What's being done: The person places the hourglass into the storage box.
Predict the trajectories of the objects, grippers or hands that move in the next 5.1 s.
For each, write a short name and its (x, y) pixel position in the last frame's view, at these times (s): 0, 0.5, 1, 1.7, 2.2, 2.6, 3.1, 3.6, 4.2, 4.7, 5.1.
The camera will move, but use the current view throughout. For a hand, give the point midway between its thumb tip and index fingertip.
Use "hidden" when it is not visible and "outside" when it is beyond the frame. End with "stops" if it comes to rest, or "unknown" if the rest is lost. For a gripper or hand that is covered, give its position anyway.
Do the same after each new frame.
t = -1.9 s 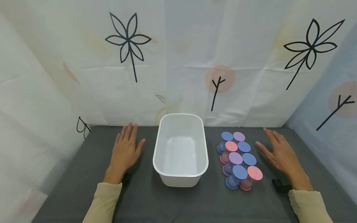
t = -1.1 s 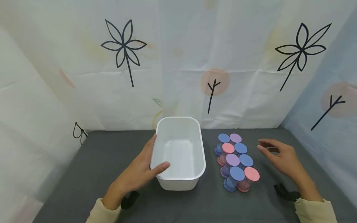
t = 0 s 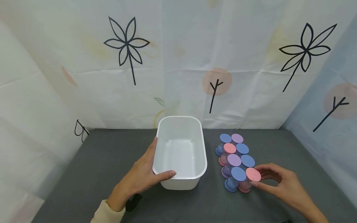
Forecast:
pink hourglass: (249, 180) (253, 180) (261, 169) (216, 137) (190, 126) (178, 123) (173, 126) (173, 135) stops
right hand: (254, 177) (256, 176) (266, 166) (220, 132) (191, 119) (177, 115) (170, 119) (169, 128) (170, 133) (171, 133) (171, 126)

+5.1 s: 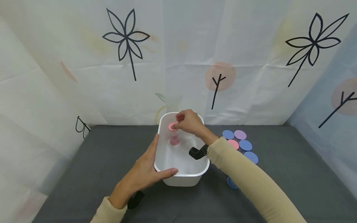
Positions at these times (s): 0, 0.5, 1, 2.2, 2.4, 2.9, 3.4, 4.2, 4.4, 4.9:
blue hourglass: (232, 182) (232, 182) (232, 182) (232, 182) (232, 182) (236, 178) (238, 175) (225, 143) (220, 138) (200, 126)
right hand: (173, 123) (185, 115) (211, 131) (245, 172) (242, 176) (238, 176) (242, 168) (231, 136) (226, 130) (202, 117)

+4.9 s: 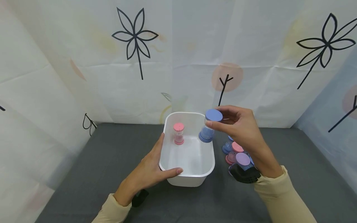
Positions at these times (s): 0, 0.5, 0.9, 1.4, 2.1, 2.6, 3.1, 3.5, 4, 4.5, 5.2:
blue hourglass: (209, 126) (195, 120) (191, 125) (190, 130) (189, 132) stops
right hand: (210, 118) (192, 114) (189, 118) (186, 124) (188, 130) (189, 130) (190, 130) (191, 129) (197, 119) (227, 130) (260, 149)

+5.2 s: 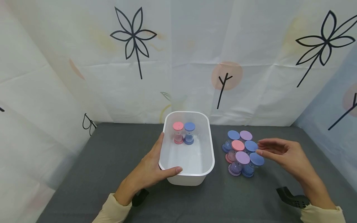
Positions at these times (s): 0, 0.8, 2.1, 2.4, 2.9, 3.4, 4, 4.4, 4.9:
blue hourglass: (252, 165) (252, 165) (250, 165) (250, 165) (257, 163) (263, 159) (268, 160) (268, 157) (259, 150)
right hand: (260, 148) (257, 157) (255, 161) (255, 161) (261, 158) (270, 152) (275, 151) (274, 148) (263, 142)

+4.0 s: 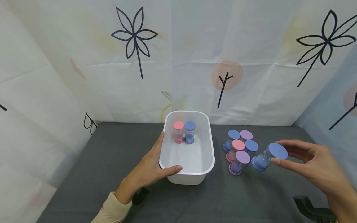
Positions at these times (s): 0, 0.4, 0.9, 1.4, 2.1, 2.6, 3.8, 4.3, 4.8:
blue hourglass: (268, 157) (268, 155) (258, 149) (221, 135) (189, 121) (180, 123) (179, 137) (178, 140) (179, 142)
right hand: (275, 151) (274, 148) (264, 141) (225, 127) (189, 113) (177, 115) (173, 131) (175, 135) (176, 137)

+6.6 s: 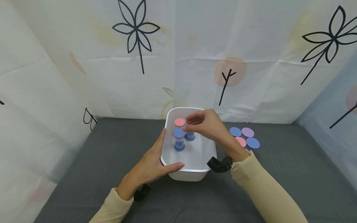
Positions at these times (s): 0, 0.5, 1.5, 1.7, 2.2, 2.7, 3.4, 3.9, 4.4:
purple hourglass: (246, 155) (246, 155) (246, 155) (246, 155) (246, 155) (242, 157) (238, 156) (239, 156) (244, 152)
right hand: (184, 125) (209, 135) (248, 149) (250, 149) (244, 153) (241, 155) (240, 156) (241, 156) (247, 153)

